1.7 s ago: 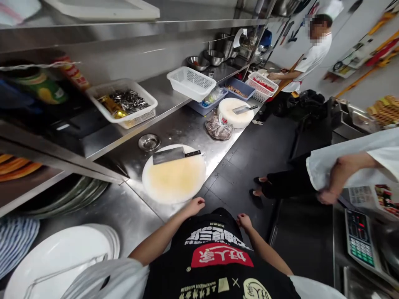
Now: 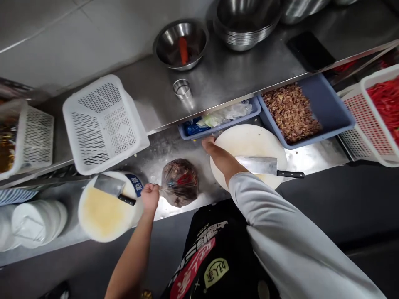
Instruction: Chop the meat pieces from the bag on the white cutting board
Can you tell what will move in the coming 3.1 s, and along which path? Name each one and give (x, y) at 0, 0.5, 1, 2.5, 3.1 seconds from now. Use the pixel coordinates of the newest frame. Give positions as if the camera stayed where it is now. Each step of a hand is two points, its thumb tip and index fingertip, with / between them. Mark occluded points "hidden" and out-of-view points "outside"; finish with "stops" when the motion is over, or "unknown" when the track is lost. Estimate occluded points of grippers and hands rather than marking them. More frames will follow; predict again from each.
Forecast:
clear plastic bag of meat: (180, 183) (176, 182) (171, 182) (171, 182) (172, 186)
blue tub of chopped meat: (304, 110) (303, 108) (303, 109) (273, 209) (237, 246)
right hand: (205, 144)/(204, 144) (306, 125)/(309, 124) (319, 131)/(326, 131) (303, 243)/(310, 235) outside

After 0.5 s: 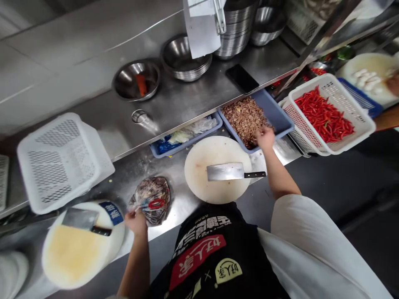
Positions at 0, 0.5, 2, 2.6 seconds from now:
blue tub of chopped meat: (256, 119) (258, 119) (239, 211) (214, 256)
right hand: (257, 133)/(259, 133) (269, 136)/(274, 136) (259, 237)/(266, 228) outside

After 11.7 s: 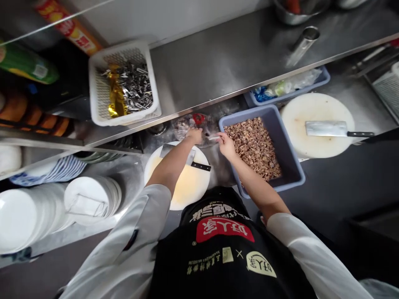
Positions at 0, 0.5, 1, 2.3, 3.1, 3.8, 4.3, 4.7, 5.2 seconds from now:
black-handled cleaver: (183, 156) (183, 156) (183, 156) (183, 156) (180, 158) (183, 185) (177, 193) (177, 188) (173, 185)
right hand: (219, 139)/(218, 135) (271, 181)/(268, 175) (201, 149)/(196, 146) (217, 180)/(217, 180) (201, 171)/(198, 165) (201, 204)/(203, 198) (194, 206)/(198, 203) (194, 200)/(198, 199) (189, 198)/(193, 196)

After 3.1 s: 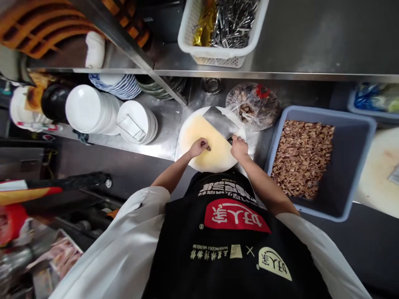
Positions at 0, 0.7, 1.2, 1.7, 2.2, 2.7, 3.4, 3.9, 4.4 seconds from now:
black-handled cleaver: (221, 124) (212, 150) (204, 153) (205, 149) (202, 145) (224, 159) (228, 160) (231, 157) (231, 157)
left hand: (208, 144)/(206, 142) (205, 148)/(209, 150) (206, 149)/(209, 150) (206, 149)/(207, 150) (205, 149)/(208, 150) (204, 149)/(207, 150) (247, 113)/(249, 112) (243, 116)/(247, 111) unknown
right hand: (235, 146)/(233, 139) (221, 174)/(224, 170) (214, 172)/(218, 172) (215, 167)/(218, 169) (212, 164)/(215, 164) (229, 181)/(232, 183) (232, 180)/(233, 182) (236, 180)/(236, 181) (236, 179)/(235, 182)

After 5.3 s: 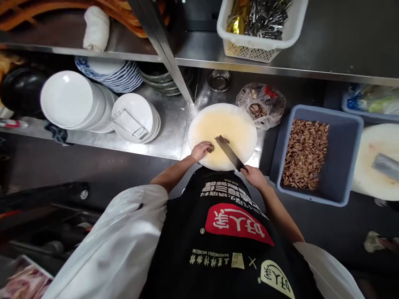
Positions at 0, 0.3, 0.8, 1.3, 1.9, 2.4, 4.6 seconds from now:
black-handled cleaver: (230, 154) (224, 157) (221, 156) (221, 155) (213, 149) (218, 156) (240, 151)
left hand: (206, 149)/(211, 148) (210, 154)/(214, 153) (213, 153)/(215, 153) (211, 153)/(214, 154) (210, 153)/(213, 154) (209, 153)/(212, 154) (258, 115)/(260, 112)
right hand: (241, 169)/(243, 172) (235, 176)/(238, 176) (232, 174)/(235, 174) (230, 171)/(233, 171) (226, 167)/(227, 167) (231, 173)/(234, 173) (245, 171)/(244, 173)

